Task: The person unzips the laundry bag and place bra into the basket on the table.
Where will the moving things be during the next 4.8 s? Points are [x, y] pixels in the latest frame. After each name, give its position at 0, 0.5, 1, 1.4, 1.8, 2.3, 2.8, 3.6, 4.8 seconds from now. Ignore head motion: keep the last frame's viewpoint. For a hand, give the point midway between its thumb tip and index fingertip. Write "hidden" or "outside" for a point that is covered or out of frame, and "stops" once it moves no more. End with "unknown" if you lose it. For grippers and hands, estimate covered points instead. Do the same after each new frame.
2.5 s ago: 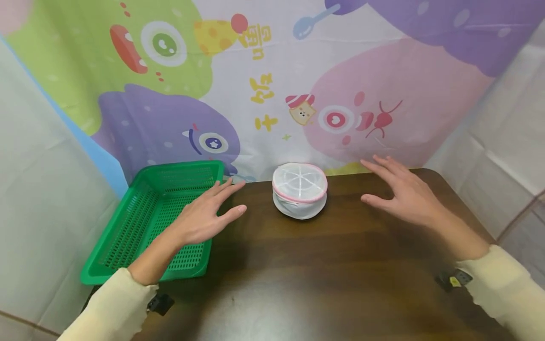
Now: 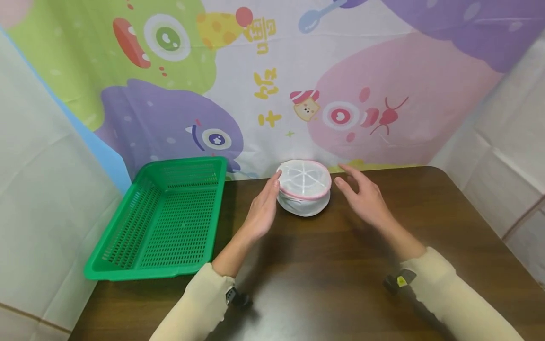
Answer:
round white mesh laundry bag with pink zipper: [304, 188] [304, 188] [304, 188] [301, 187] [301, 188] [302, 190] [302, 193] [303, 196] [305, 211]
left hand: [277, 176] [273, 173] [271, 172] [275, 177] [277, 178] [279, 181] [279, 185] [279, 188] [284, 205]
right hand: [331, 172] [326, 171] [321, 174] [313, 182] [312, 185] [313, 188] [314, 190] [313, 192] [316, 206]

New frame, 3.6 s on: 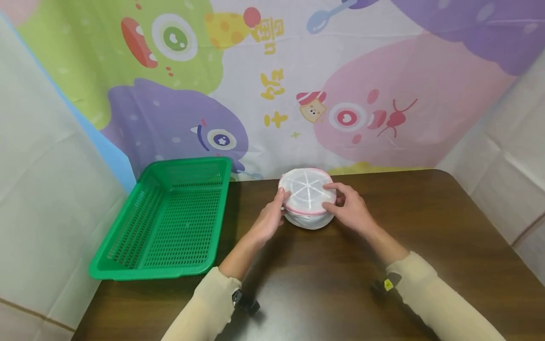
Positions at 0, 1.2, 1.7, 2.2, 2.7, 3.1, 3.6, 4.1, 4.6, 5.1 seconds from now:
round white mesh laundry bag with pink zipper: [307, 198] [309, 213] stops
left hand: [284, 190] [288, 206] [288, 214] [276, 192] [282, 192] [282, 194] [282, 202] [276, 200] [282, 190] [282, 194]
right hand: [318, 194] [321, 208] [323, 212] [329, 210] [324, 213] [323, 206] [318, 197] [325, 193] [320, 205] [318, 205]

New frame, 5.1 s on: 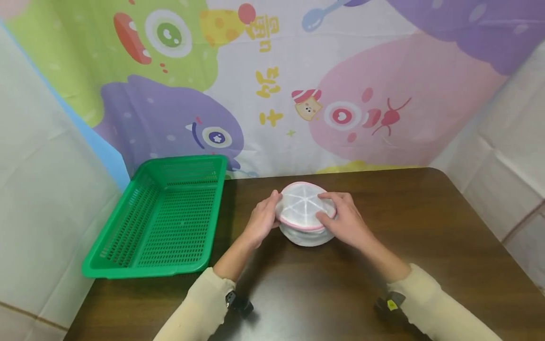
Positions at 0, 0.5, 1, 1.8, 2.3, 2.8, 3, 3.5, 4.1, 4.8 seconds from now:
left hand: [278, 192] [275, 198] [274, 194] [279, 194] [277, 201] [269, 194] [270, 191] [275, 196] [272, 209] [273, 197]

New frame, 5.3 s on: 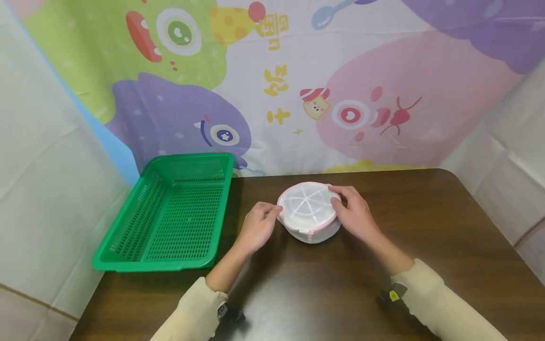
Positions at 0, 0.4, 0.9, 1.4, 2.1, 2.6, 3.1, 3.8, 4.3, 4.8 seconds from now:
left hand: [277, 206] [278, 211] [277, 203] [286, 213] [294, 224] [299, 224] [298, 228] [295, 228] [291, 228] [296, 231]
right hand: [325, 192] [323, 190] [327, 192] [329, 208] [319, 240] [313, 239] [317, 236] [319, 231] [322, 232] [313, 235]

